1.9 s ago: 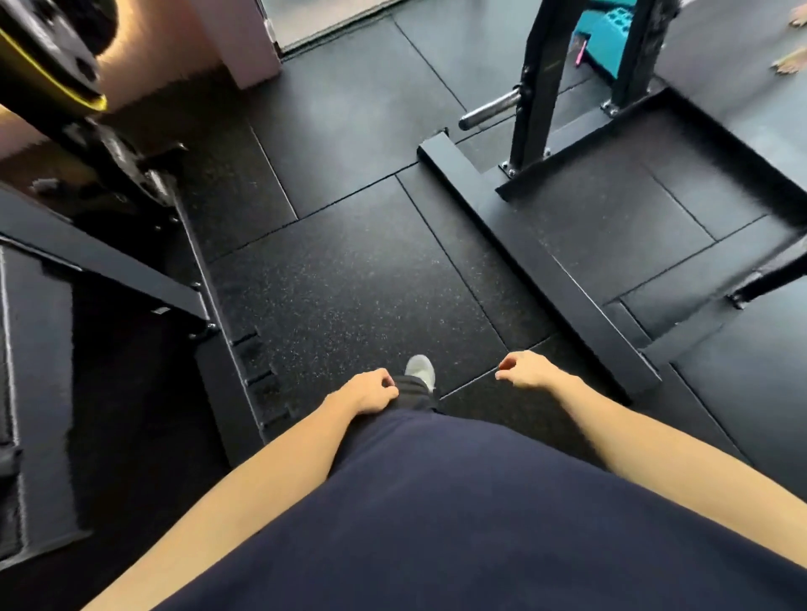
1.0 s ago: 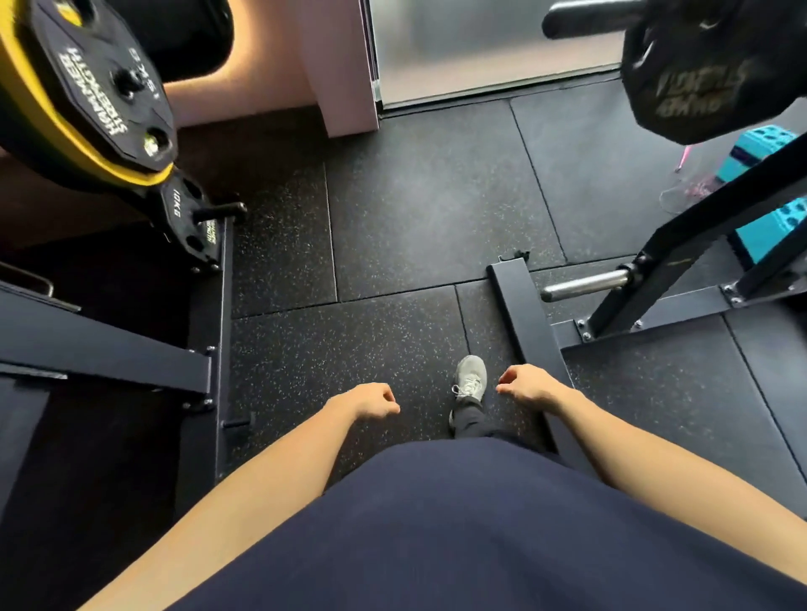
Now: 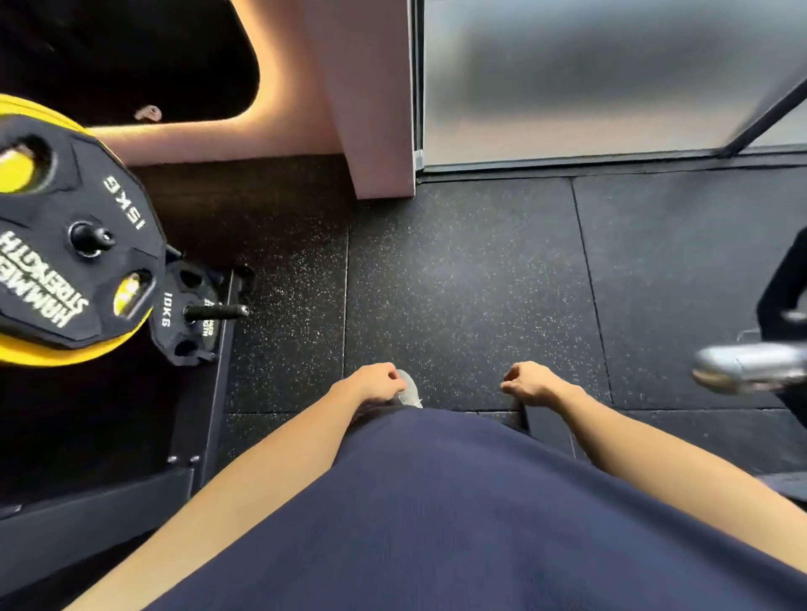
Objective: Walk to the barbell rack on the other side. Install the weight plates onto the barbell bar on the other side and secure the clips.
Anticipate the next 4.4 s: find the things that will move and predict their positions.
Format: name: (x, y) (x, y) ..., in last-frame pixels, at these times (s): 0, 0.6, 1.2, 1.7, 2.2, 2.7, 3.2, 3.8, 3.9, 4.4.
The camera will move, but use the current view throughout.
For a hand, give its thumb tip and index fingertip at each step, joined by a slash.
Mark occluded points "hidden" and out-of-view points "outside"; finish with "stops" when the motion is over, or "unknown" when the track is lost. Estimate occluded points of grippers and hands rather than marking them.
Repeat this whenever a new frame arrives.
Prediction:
left hand: (400, 377)/(395, 379) (353, 260)/(353, 272) (198, 190)/(191, 211) outside unknown
right hand: (504, 380)/(511, 383) (403, 193)/(406, 197) (245, 119)/(235, 120) outside unknown

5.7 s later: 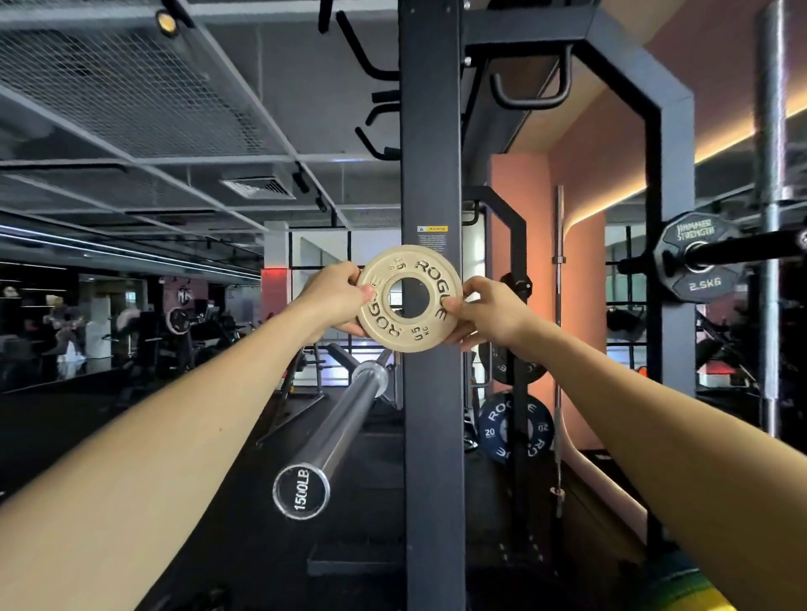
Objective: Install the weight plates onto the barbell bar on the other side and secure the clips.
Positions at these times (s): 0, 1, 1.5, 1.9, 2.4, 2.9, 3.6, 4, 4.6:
small cream Rogue weight plate: (410, 299) (309, 489) (322, 472) (342, 443) (369, 393) (374, 381) stops
left hand: (368, 287)/(369, 290) (227, 488)/(225, 496) (247, 471)/(253, 466) (285, 436)/(282, 442) (336, 391)/(334, 390) (346, 379)/(342, 380) (266, 425)/(260, 418) (129, 476)/(124, 467) (168, 532)/(164, 528)
right hand: (445, 300)/(453, 302) (342, 521)/(371, 500) (354, 500)/(375, 488) (367, 457)/(383, 453) (387, 397)/(394, 398) (389, 384)/(395, 384) (322, 454)/(338, 448) (185, 487)/(216, 471) (210, 535)/(225, 524)

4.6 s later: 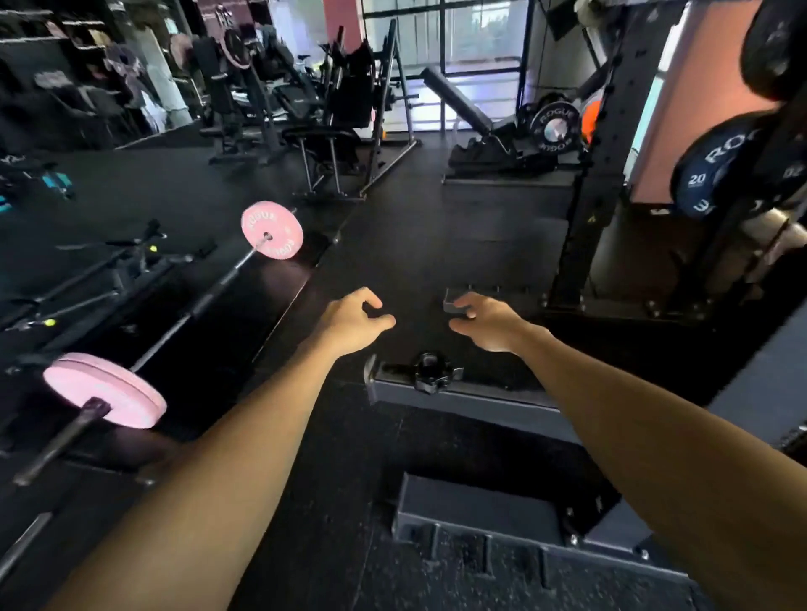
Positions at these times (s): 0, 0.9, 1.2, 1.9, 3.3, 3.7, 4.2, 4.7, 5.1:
black barbell collar clip: (431, 370) (420, 353) (413, 368) hidden hidden hidden hidden outside outside
left hand: (395, 318)/(383, 309) (408, 368)/(407, 352) (390, 381)/(395, 375) unknown
right hand: (449, 322)/(455, 304) (440, 350)/(442, 352) (436, 363)/(450, 376) unknown

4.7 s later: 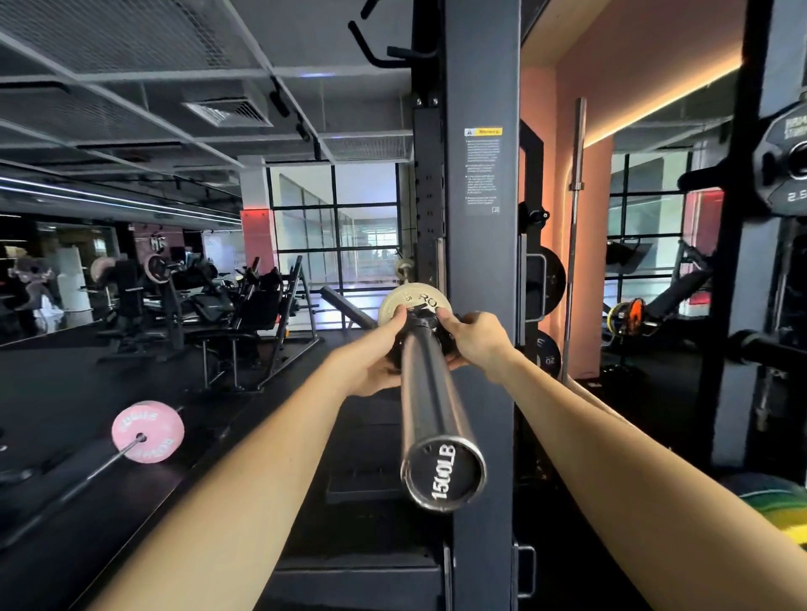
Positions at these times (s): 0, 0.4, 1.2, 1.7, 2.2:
black barbell collar clip: (422, 331) (421, 321) stops
left hand: (410, 304)/(424, 340) (403, 299)/(408, 329) (404, 300)/(418, 321) (430, 278)/(436, 314) (414, 292)/(426, 318)
right hand: (435, 309)/(445, 332) (434, 309)/(434, 321) (429, 300)/(403, 286) (424, 308)/(439, 322) (427, 308)/(433, 322)

